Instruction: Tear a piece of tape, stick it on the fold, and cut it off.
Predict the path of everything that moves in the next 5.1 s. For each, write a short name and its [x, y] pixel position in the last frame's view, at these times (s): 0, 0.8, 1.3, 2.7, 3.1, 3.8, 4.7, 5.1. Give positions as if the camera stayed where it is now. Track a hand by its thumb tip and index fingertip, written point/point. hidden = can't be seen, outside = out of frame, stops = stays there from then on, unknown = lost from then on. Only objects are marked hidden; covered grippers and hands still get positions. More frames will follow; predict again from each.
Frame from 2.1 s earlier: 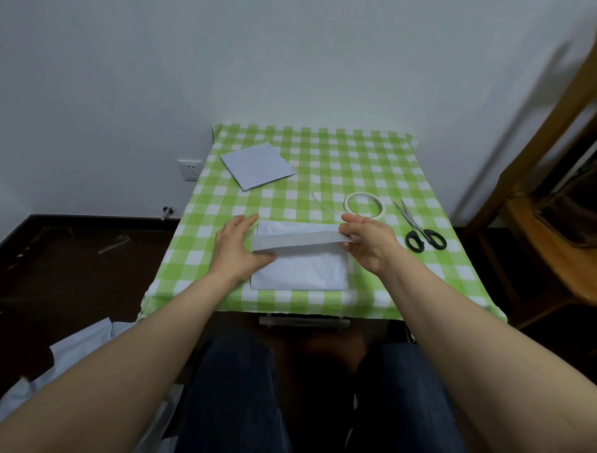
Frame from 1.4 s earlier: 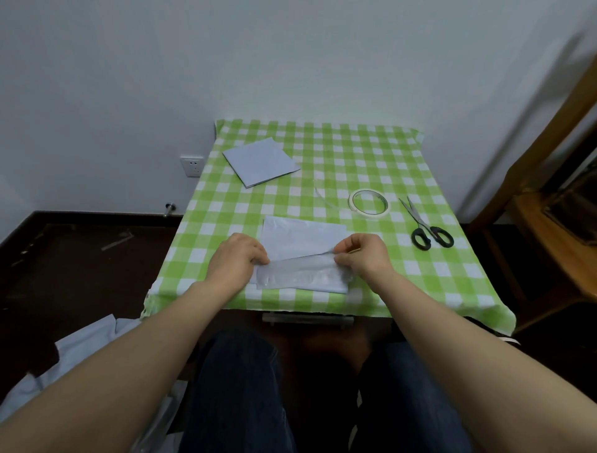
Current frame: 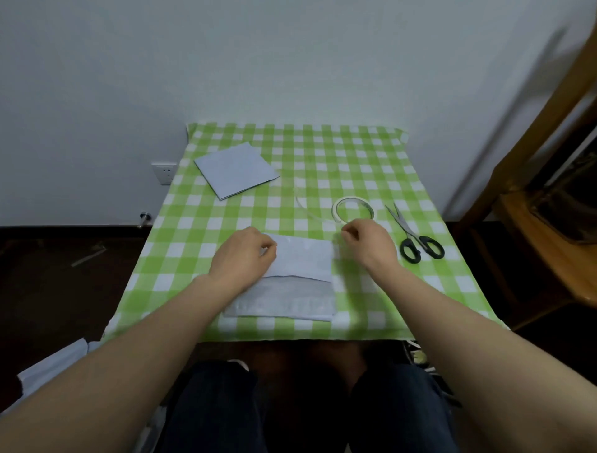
white tape roll: [353, 211] [353, 209] [362, 204] [376, 317] [379, 313] [377, 310] [389, 297] [390, 298]
left hand: [271, 243]/[274, 246] [294, 195]/[295, 197] [291, 196]/[297, 188] [232, 310]/[229, 299] [234, 313]/[221, 303] [237, 311]/[223, 299] [254, 289]/[256, 280] [246, 278]/[242, 269]
right hand: [349, 230]/[345, 235] [340, 221]/[338, 208] [351, 201]/[346, 196] [345, 293]/[346, 298] [349, 297]/[352, 299] [345, 297]/[345, 303] [361, 282]/[358, 290] [363, 280]/[360, 287]

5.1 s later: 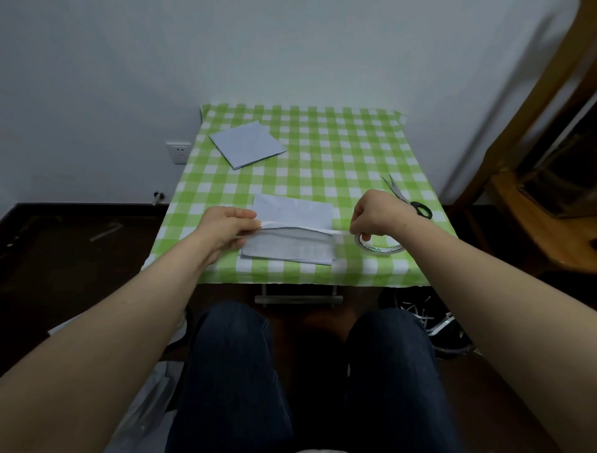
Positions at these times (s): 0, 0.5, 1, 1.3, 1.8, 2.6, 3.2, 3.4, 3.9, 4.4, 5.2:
white tape roll: [381, 239] [370, 246] [363, 253] [362, 253] [361, 255] [358, 257] stops
left hand: [261, 224]/[257, 217] [254, 249]/[244, 241] [254, 252]/[240, 244] stops
right hand: [358, 228]/[356, 234] [354, 238]/[348, 240] [352, 237]/[343, 239] stops

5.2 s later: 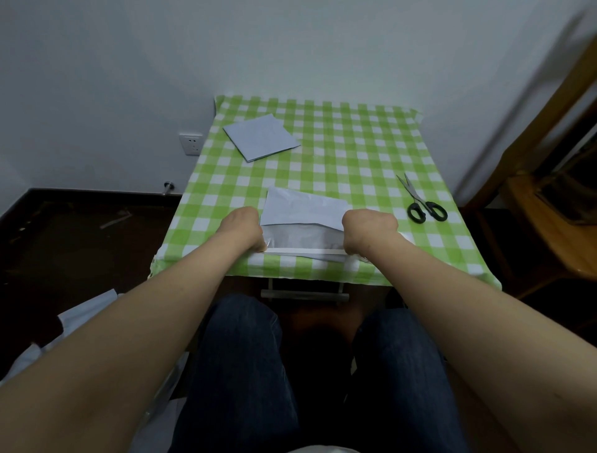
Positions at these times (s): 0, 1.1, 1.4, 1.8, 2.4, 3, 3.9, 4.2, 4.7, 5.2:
white tape roll: [368, 256] hidden hidden [378, 256] [397, 247] [388, 245] [373, 230] stops
black-handled scissors: [419, 201] [419, 201] [419, 201] [419, 201] [419, 201] [419, 201] [420, 196] [420, 200] [430, 219] [421, 227]
left hand: [262, 247]/[256, 238] [294, 260]/[307, 250] [309, 261]/[336, 235] [312, 271]/[343, 238] [307, 277]/[347, 243] [306, 275]/[347, 244] [309, 271]/[347, 242] [312, 267]/[348, 242] [321, 239]/[318, 237] [359, 252]/[345, 249]
right hand: [362, 236]/[356, 237] [362, 235]/[355, 236] [361, 234]/[357, 234] [360, 237]/[361, 236] [359, 241]/[359, 239] [361, 228]/[373, 232] [422, 217]/[419, 205] [432, 219]/[431, 218] [427, 231]/[442, 233] [397, 235]/[411, 253]

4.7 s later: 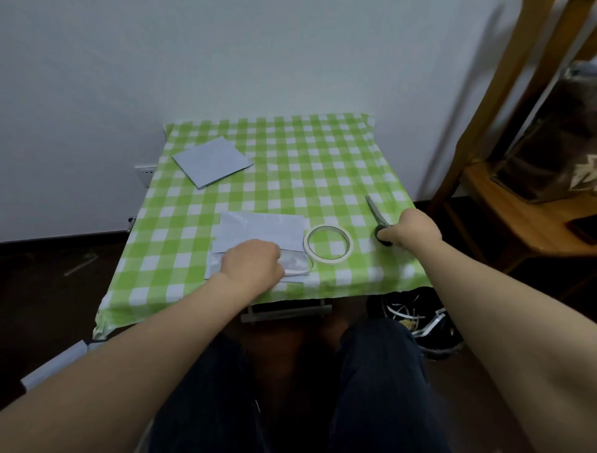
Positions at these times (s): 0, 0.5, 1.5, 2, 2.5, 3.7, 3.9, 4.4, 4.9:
black-handled scissors: [383, 223] [370, 237] [347, 299] [327, 294] [324, 295] [320, 292] [318, 294] [320, 296] [331, 302]
left hand: [274, 261]/[273, 258] [317, 268]/[302, 267] [308, 262]/[304, 261] [305, 263]/[304, 262] [305, 260]/[304, 263] [301, 260]/[301, 264] [303, 262]/[303, 265] [300, 261]/[302, 263] [298, 256]/[300, 262]
right hand: [383, 235]/[398, 236] [347, 247]/[365, 263] [333, 308]/[376, 315] [320, 297]/[348, 302] [322, 298]/[346, 307] [317, 297]/[343, 304] [312, 299]/[337, 301] [312, 297]/[339, 303] [316, 306]/[348, 306]

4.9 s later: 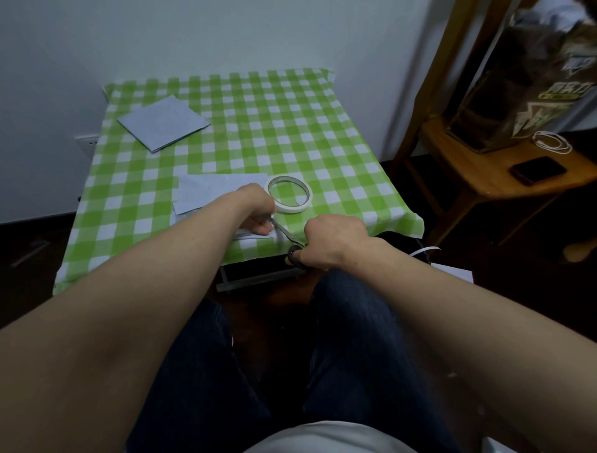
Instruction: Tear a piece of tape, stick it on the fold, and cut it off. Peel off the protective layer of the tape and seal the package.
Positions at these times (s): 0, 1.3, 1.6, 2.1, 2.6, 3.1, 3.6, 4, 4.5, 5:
white tape roll: [288, 193] [290, 194] [295, 187] [311, 173] [320, 180] stops
black-handled scissors: [298, 244] [339, 185] stops
left hand: [266, 211]/[268, 217] [276, 209]/[273, 213] [283, 202]/[271, 211] [294, 204]/[276, 206] [240, 195]/[256, 191] [250, 258]/[243, 214] [252, 259]/[244, 213] [248, 252]/[243, 209] [198, 281]/[203, 233] [214, 278]/[224, 231]
right hand: [285, 252]/[316, 247] [306, 202]/[296, 184] [298, 206]/[299, 205] [312, 192]/[311, 190] [303, 198]/[284, 186] [277, 257]/[247, 225] [274, 258]/[249, 224] [269, 258]/[246, 218] [273, 251]/[244, 219] [269, 254]/[253, 228]

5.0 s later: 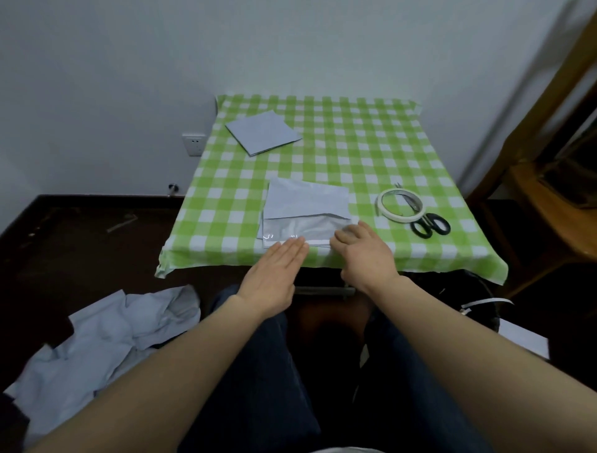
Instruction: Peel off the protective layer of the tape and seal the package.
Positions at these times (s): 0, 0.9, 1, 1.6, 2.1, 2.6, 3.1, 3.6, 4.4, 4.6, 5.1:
left hand: [290, 277]/[307, 235] [298, 266]/[307, 226] [298, 266]/[306, 226] [299, 268]/[307, 226] [278, 274]/[286, 232] [264, 284]/[270, 241] [274, 298]/[286, 250] [249, 286]/[269, 246] [346, 234]/[341, 229] [349, 235]/[344, 228] [341, 235]/[338, 236]
right hand: [344, 265]/[331, 238] [340, 268]/[323, 235] [355, 269]/[340, 240] [334, 265]/[319, 236] [338, 265]/[321, 238] [339, 268]/[322, 237] [366, 263]/[355, 243] [359, 267]/[338, 233] [368, 234]/[359, 235] [355, 229]/[352, 236] [355, 232]/[354, 241]

